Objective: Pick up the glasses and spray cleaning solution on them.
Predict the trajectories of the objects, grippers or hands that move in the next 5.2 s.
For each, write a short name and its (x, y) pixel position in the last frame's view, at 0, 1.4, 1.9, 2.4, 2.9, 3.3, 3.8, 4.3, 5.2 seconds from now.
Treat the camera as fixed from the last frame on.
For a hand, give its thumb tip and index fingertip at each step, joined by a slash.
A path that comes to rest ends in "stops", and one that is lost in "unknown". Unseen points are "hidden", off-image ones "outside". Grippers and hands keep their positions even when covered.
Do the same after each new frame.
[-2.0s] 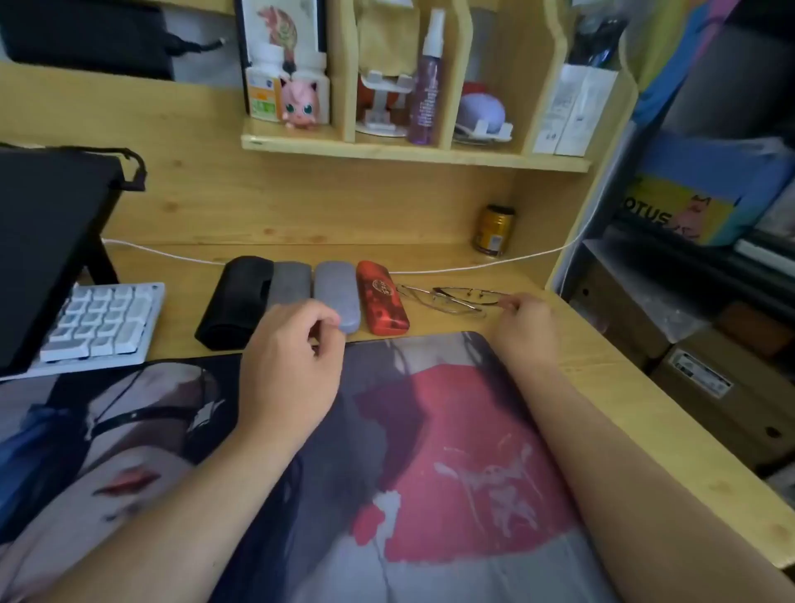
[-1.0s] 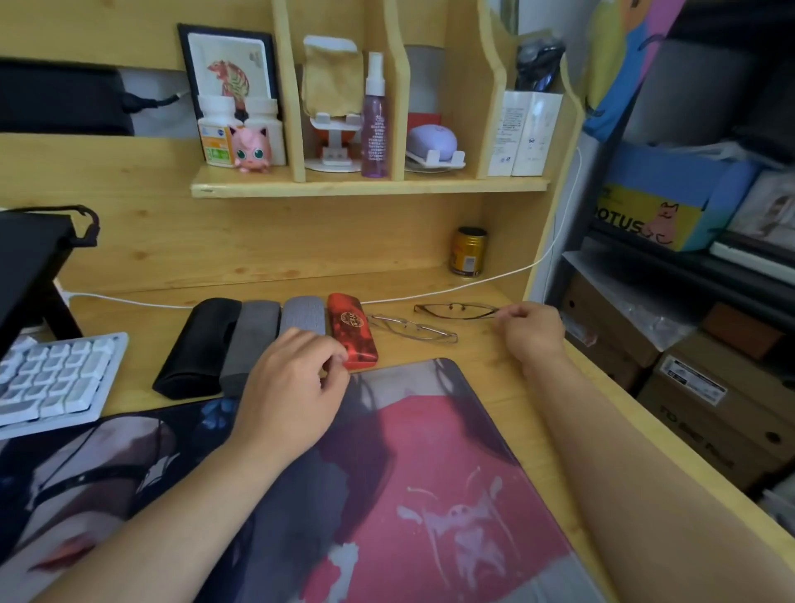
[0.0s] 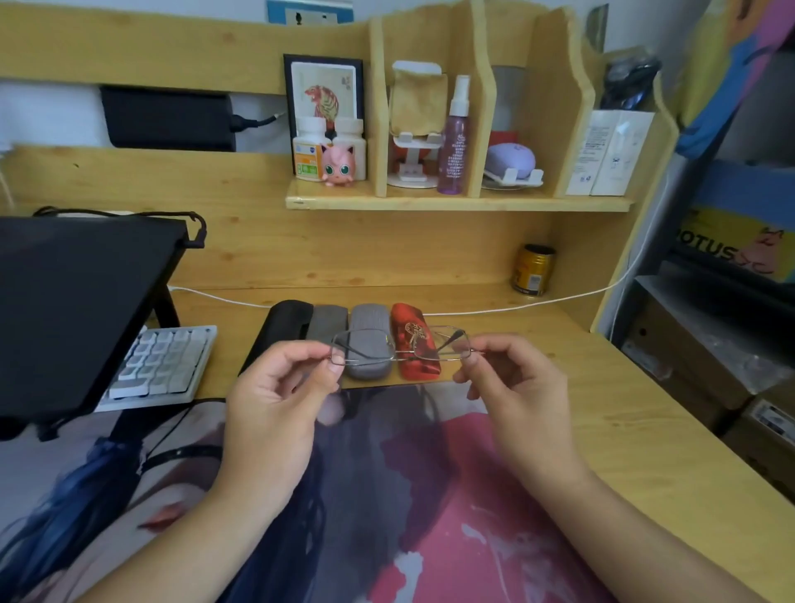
thin metal glasses with black temple tips: (400, 352) (402, 404) stops
purple spray bottle: (455, 145) (455, 145) (454, 150) (437, 140) (364, 377) (385, 361) (344, 355) (334, 367) (369, 389)
small clear bottle cap: (462, 86) (462, 86) (462, 80) (449, 68) (399, 344) (420, 327) (519, 320) hidden hidden
left hand: (335, 362)/(335, 352) (340, 390)/(341, 414) (308, 346)/(318, 372) (315, 350)/(320, 379) (382, 387)/(379, 353) (390, 369)/(385, 346) (360, 354)/(361, 336) (355, 364)/(359, 346) (409, 406)/(368, 386)
right hand: (467, 356)/(463, 347) (452, 386)/(450, 383) (473, 98)/(476, 41) (439, 63)/(456, 72) (384, 351)/(396, 353) (415, 327)/(415, 330) (508, 325)/(509, 319) (528, 327)/(521, 332) (355, 426)/(351, 353)

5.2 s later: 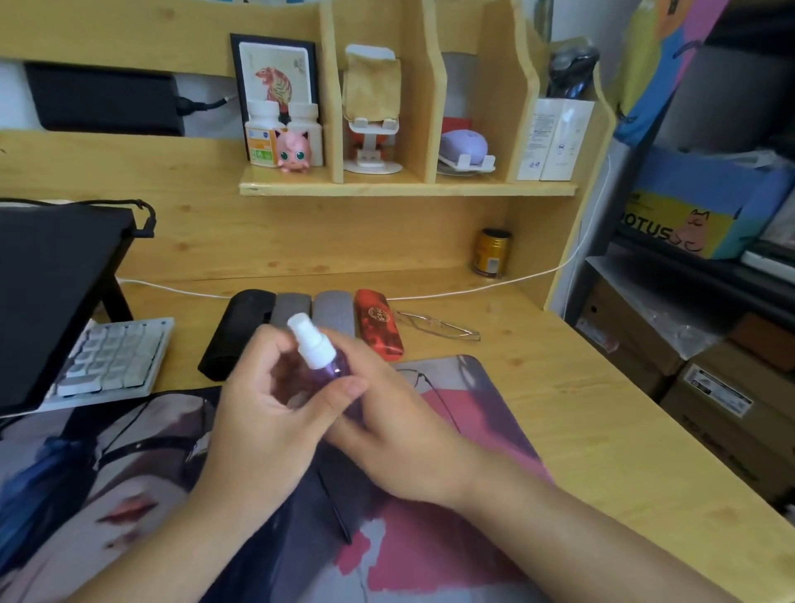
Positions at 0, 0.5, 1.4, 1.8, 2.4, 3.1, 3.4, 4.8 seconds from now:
thin metal glasses with black temple tips: (412, 377) (412, 377) (337, 396) (312, 353) (318, 336) (327, 332) (335, 320) (372, 319)
purple spray bottle: (330, 369) (459, 333) (483, 343) (471, 357) (404, 374) (397, 380) (397, 399) (385, 405)
left hand: (366, 381)/(326, 364) (283, 399)/(316, 379) (278, 364)/(286, 364) (257, 348)/(260, 345) (262, 344)/(262, 337) (264, 340)/(264, 335) (271, 341)/(284, 339) (301, 355)/(312, 349)
right hand: (316, 405)/(310, 335) (457, 288)/(437, 299) (480, 282)/(463, 280) (480, 286)/(459, 298) (407, 321)/(392, 327) (376, 348)/(377, 357) (402, 309)/(366, 380) (378, 345)/(379, 419)

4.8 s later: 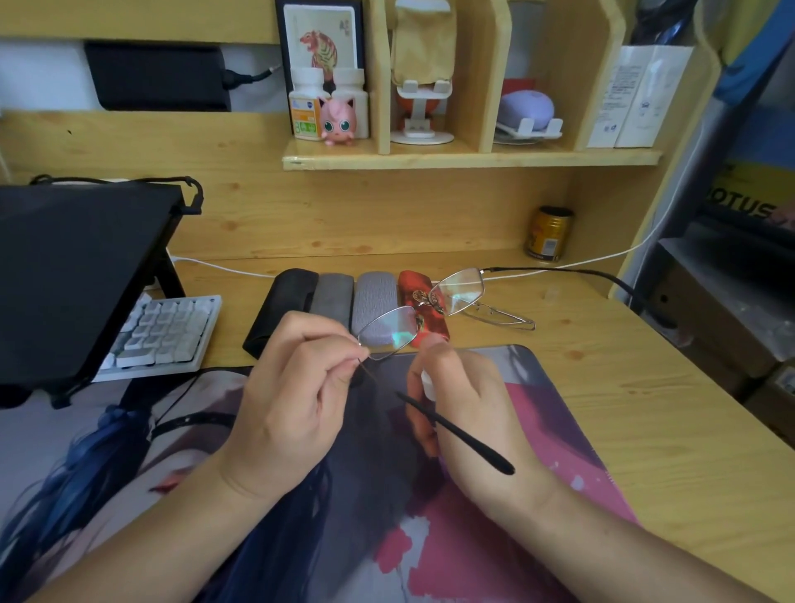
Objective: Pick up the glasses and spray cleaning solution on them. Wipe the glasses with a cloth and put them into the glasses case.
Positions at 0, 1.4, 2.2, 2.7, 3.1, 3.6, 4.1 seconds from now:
thin metal glasses with black temple tips: (424, 305) (391, 297) (427, 316) (417, 316) (419, 317) (424, 355) (413, 348)
purple spray bottle: (431, 398) (458, 393) (468, 379) (475, 369) (472, 375) (620, 319) (618, 337)
left hand: (343, 340)/(354, 334) (340, 326)/(333, 323) (363, 350)/(375, 335) (354, 351)/(364, 338) (354, 352)/(360, 342) (357, 359)/(357, 355) (343, 357)/(341, 355)
right hand: (426, 332)/(425, 413) (459, 302)/(448, 380) (425, 337)/(434, 391) (509, 287)/(479, 355) (498, 296)/(477, 359) (594, 285)/(597, 299) (579, 294)/(626, 281)

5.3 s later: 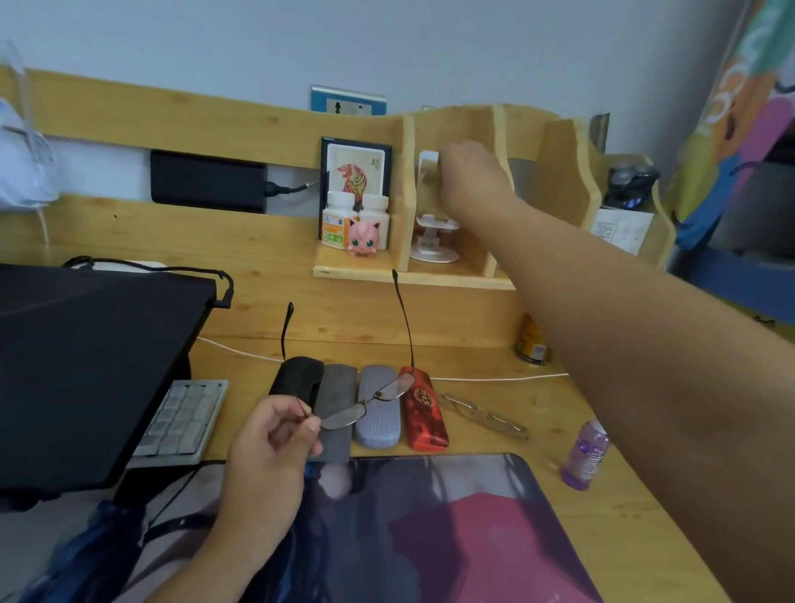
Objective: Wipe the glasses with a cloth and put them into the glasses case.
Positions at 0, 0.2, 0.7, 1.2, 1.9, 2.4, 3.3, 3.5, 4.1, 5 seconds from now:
thin metal glasses with black temple tips: (368, 402) (368, 403) (371, 404) (383, 416) (383, 418) (433, 495) (413, 492) (408, 506) (399, 498) (402, 497)
yellow cleaning cloth: (431, 189) (444, 163) (467, 557) (434, 558) (498, 511) (494, 432) (468, 510) (457, 548) (438, 573) (448, 587)
left hand: (314, 421)/(314, 420) (310, 422)/(311, 423) (311, 425)/(308, 425) (323, 429)/(320, 429) (318, 423)/(317, 419) (366, 460)/(363, 456) (348, 447)/(349, 443) (350, 450)/(350, 445) (341, 441)/(342, 440) (340, 445)/(343, 441)
right hand: (469, 178)/(451, 177) (491, 130)/(476, 136) (432, 477)/(430, 480) outside/(455, 577) (510, 413)/(517, 431) (515, 395)/(525, 410) (464, 530)/(440, 496) (454, 567)/(429, 532) (431, 548)/(415, 540) (421, 531)/(418, 551)

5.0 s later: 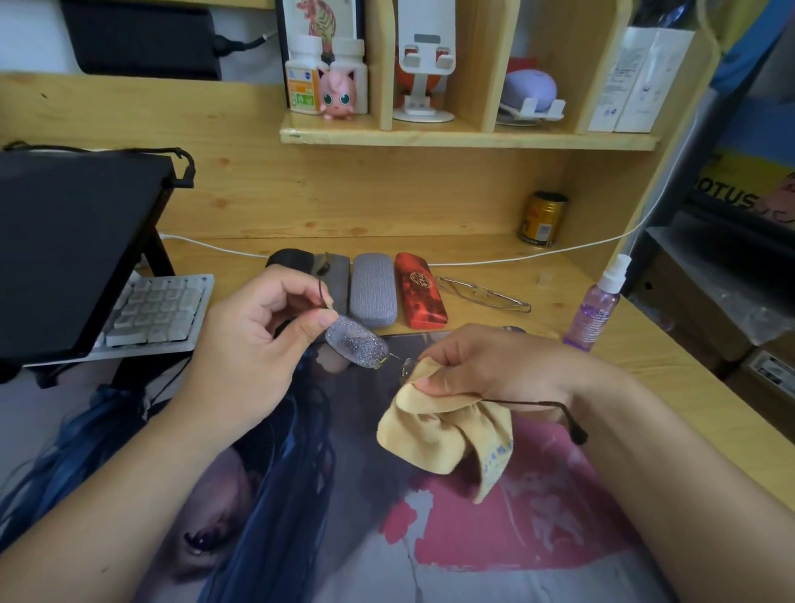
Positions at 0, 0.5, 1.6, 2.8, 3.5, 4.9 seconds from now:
yellow cleaning cloth: (445, 429) (444, 419) (432, 438) (422, 439) (425, 448) (449, 456)
right hand: (418, 388)/(415, 404) (418, 377)/(417, 392) (404, 404)/(392, 403) (416, 412)/(391, 406) (416, 434)/(406, 415) (397, 391)/(408, 403)

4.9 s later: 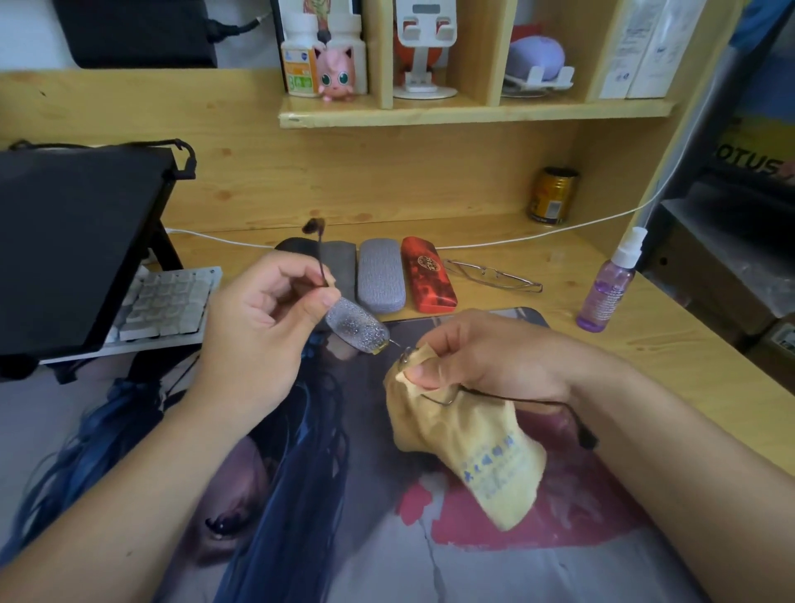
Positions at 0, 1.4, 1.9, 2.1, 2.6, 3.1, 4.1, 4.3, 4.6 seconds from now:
thin metal glasses with black temple tips: (396, 344) (421, 442) (429, 435) (420, 440) (431, 419) (438, 389) (429, 429) (425, 429) (426, 435)
yellow cleaning cloth: (462, 438) (395, 436) (399, 440) (396, 446) (405, 441) (393, 408) (385, 463) (390, 465) (395, 472)
left hand: (334, 291)/(330, 279) (406, 350)/(403, 344) (402, 345)/(405, 340) (400, 347)/(402, 345) (400, 337)/(404, 329) (383, 325)/(385, 316) (391, 337)/(395, 332) (389, 329)/(394, 335) (395, 336)/(400, 337)
right hand: (407, 375)/(419, 387) (411, 428)/(389, 415) (382, 405)/(379, 408) (410, 421)/(367, 415) (381, 410)/(382, 396) (392, 371)/(366, 347) (406, 417)/(357, 390) (398, 381)/(376, 408) (395, 423)/(367, 418)

